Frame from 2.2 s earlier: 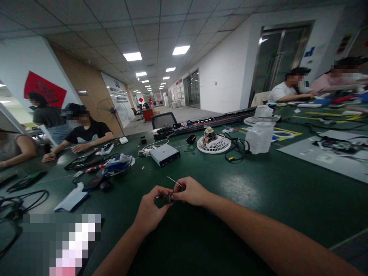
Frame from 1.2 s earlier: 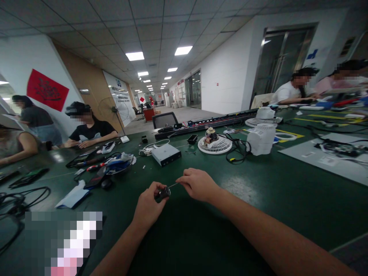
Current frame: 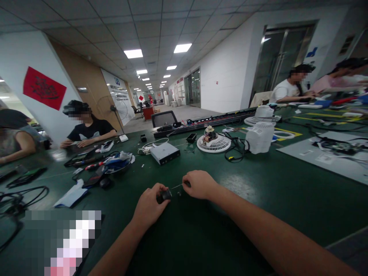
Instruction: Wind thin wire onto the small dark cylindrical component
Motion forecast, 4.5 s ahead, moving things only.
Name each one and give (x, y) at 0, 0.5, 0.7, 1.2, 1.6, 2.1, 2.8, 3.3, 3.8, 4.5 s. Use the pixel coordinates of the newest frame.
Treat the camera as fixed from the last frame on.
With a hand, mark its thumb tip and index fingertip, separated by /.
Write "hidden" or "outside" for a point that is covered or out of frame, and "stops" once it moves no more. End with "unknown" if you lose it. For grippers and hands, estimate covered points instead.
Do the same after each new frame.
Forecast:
small dark cylindrical component: (163, 196) (160, 194) (162, 195) (162, 194) (164, 195) (165, 197) (155, 189) (159, 192) (161, 194) (152, 186)
thin screwdriver with dark handle: (183, 184) (182, 189) (180, 188) (177, 178) (177, 177) (175, 180) (178, 179) (180, 183) (181, 184) (179, 175)
small round metal cap: (179, 193) hidden hidden hidden (171, 188) (173, 194) (162, 186) (166, 190) (170, 191) (175, 202)
left hand: (168, 200)/(167, 191) (165, 197)/(164, 190) (166, 198)/(165, 191) (168, 198)/(164, 178) (170, 198)/(164, 177) (172, 201)/(169, 180) (162, 191)/(157, 178) (165, 196)/(163, 181) (166, 198)/(165, 182) (157, 183)/(155, 177)
right hand: (185, 185)/(185, 186) (180, 200)/(184, 194) (179, 194)/(180, 190) (177, 186)/(178, 183) (173, 189)/(172, 186) (172, 196)/(174, 189) (183, 181)/(177, 178) (182, 185)/(176, 183) (182, 186)/(179, 186) (179, 179)/(179, 183)

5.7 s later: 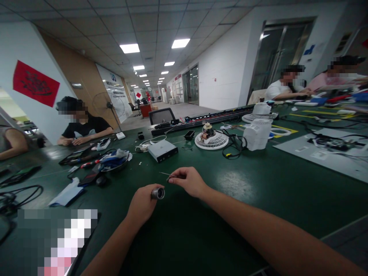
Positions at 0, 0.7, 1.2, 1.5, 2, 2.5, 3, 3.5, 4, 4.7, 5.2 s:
small dark cylindrical component: (158, 194) (162, 191) (165, 196) (156, 189) (157, 191) (158, 193) (159, 193) (160, 192) (155, 190) (159, 192) (161, 192)
thin screwdriver with dark handle: (172, 175) (171, 182) (178, 178) (177, 175) (176, 181) (178, 182) (179, 183) (179, 183) (176, 172) (171, 180) (172, 183)
small round metal cap: (168, 180) (167, 188) (172, 194) (162, 185) (163, 189) (164, 190) (165, 190) (169, 188) (169, 185) (166, 186) (168, 189)
left hand: (156, 192)/(164, 189) (170, 194)/(170, 191) (172, 200)/(173, 191) (162, 190)/(160, 185) (163, 193)/(161, 188) (163, 194)/(162, 189) (164, 196)/(163, 190) (164, 195)/(164, 189) (160, 192)/(159, 188) (167, 194)/(167, 185) (168, 196)/(168, 186)
right hand: (168, 181)/(168, 180) (169, 189)/(168, 186) (170, 193)/(170, 187) (181, 178)/(177, 175) (179, 182)/(174, 183) (181, 183)/(176, 183) (182, 183)/(177, 185) (182, 184)/(177, 186) (173, 180)/(177, 174) (168, 186)/(167, 184) (168, 190)/(168, 187)

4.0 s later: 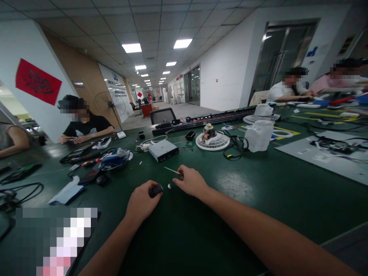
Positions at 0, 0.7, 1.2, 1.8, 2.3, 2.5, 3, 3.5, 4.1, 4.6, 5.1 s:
small dark cylindrical component: (155, 190) (159, 192) (161, 192) (162, 195) (156, 188) (154, 188) (157, 190) (157, 190) (156, 191) (157, 191) (152, 187)
thin screwdriver with dark handle: (177, 172) (172, 180) (173, 184) (172, 191) (175, 178) (178, 178) (178, 181) (178, 182) (177, 180) (178, 184) (177, 172)
small round metal cap: (170, 186) (166, 186) (168, 189) (169, 194) (163, 186) (160, 185) (163, 187) (164, 188) (164, 188) (172, 190) (173, 185)
left hand: (161, 192)/(159, 188) (168, 194)/(167, 185) (168, 196)/(169, 186) (167, 198)/(168, 191) (162, 191)/(162, 183) (160, 190)/(159, 183) (162, 192)/(163, 185) (162, 193)/(163, 185) (161, 193)/(163, 186) (162, 192)/(164, 186) (157, 188)/(155, 183)
right hand: (174, 180)/(177, 175) (169, 186)/(167, 184) (168, 190)/(168, 187) (169, 196)/(169, 191) (174, 181)/(177, 178) (180, 180)/(180, 177) (179, 184)/(178, 182) (179, 184)/(179, 183) (177, 183)/(178, 182) (178, 185)/(178, 185) (169, 190)/(177, 183)

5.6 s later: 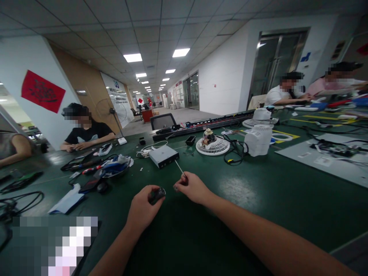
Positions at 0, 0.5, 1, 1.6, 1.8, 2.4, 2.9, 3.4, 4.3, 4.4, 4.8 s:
small dark cylindrical component: (156, 195) (162, 200) (164, 201) (161, 198) (154, 194) (158, 196) (157, 195) (157, 196) (164, 200) (164, 201) (161, 197)
thin screwdriver with dark handle: (182, 172) (181, 176) (180, 176) (177, 180) (179, 184) (179, 186) (179, 180) (185, 184) (176, 180) stops
small round metal cap: (175, 187) (169, 195) (171, 198) (167, 196) (160, 191) (164, 193) (190, 204) (188, 205) (171, 199) (170, 200) (166, 193)
left hand: (162, 197)/(160, 190) (167, 203)/(167, 195) (169, 206)/(170, 196) (165, 200)/(165, 192) (159, 196)/(158, 190) (162, 199)/(162, 191) (161, 198)/(161, 191) (162, 199)/(160, 191) (169, 206)/(169, 195) (168, 206)/(169, 195) (166, 199)/(164, 190)
right hand: (176, 186)/(182, 182) (172, 196)/(182, 184) (172, 197)/(182, 187) (178, 182)/(178, 184) (181, 185)/(180, 185) (180, 187)/(178, 188) (180, 183)/(181, 181) (188, 208)/(190, 195) (173, 199)/(184, 192) (172, 201)/(182, 193) (170, 193)/(176, 192)

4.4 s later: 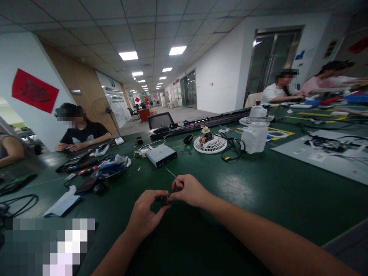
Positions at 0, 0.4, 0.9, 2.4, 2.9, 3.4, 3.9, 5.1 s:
small dark cylindrical component: (162, 200) (159, 196) (151, 193) (153, 195) (150, 193) (159, 198) (162, 201) (148, 192)
thin screwdriver with dark handle: (176, 178) (173, 179) (171, 185) (179, 182) (174, 194) (171, 191) (174, 190) (175, 182)
small round metal cap: (168, 199) (164, 192) (156, 190) (174, 209) (170, 202) (166, 195) (169, 199) (154, 189)
left hand: (166, 205)/(167, 194) (164, 199)/(162, 190) (156, 194)/(152, 188) (157, 197)/(157, 190) (155, 194)/(153, 186) (165, 202)/(163, 188) (166, 205)/(165, 194) (154, 193)/(150, 184)
right hand: (170, 201)/(180, 192) (168, 193)/(174, 191) (176, 186)/(168, 185) (177, 185)/(179, 185) (171, 200)/(174, 199) (167, 197)/(166, 195) (168, 200)/(169, 196) (178, 184)/(175, 184)

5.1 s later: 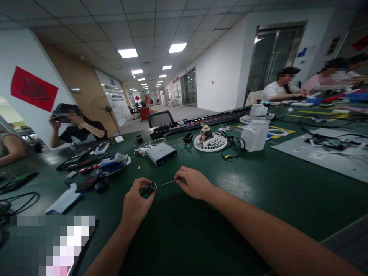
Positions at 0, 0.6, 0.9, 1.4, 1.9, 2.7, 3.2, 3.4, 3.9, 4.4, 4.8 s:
small dark cylindrical component: (148, 189) (156, 193) (154, 193) (149, 188) (160, 196) (161, 197) (154, 195) (157, 196) (159, 196) (157, 196) (160, 198)
thin screwdriver with dark handle: (175, 180) (175, 186) (179, 177) (170, 187) (174, 177) (171, 183) (177, 184) (178, 185) (179, 185) (177, 182) (176, 176)
small round metal cap: (154, 186) (169, 198) (169, 198) (168, 192) (168, 187) (167, 195) (160, 192) (163, 195) (175, 197) (176, 199) (167, 193)
left hand: (154, 190)/(149, 182) (159, 197)/(161, 189) (158, 196)/(159, 188) (152, 188)/(152, 183) (164, 198)/(165, 188) (166, 200)/(166, 192) (159, 196)/(157, 189) (162, 199)/(161, 191) (162, 200)/(163, 192) (160, 199)/(159, 191) (165, 200)/(165, 191)
right hand: (177, 182)/(175, 182) (175, 188)/(174, 189) (179, 178)/(181, 180) (169, 192)/(172, 196) (171, 186)/(166, 185) (168, 197)/(168, 190) (181, 186)/(178, 186) (179, 189)/(178, 189) (180, 187)/(180, 189) (176, 201)/(179, 194) (171, 195)/(179, 188)

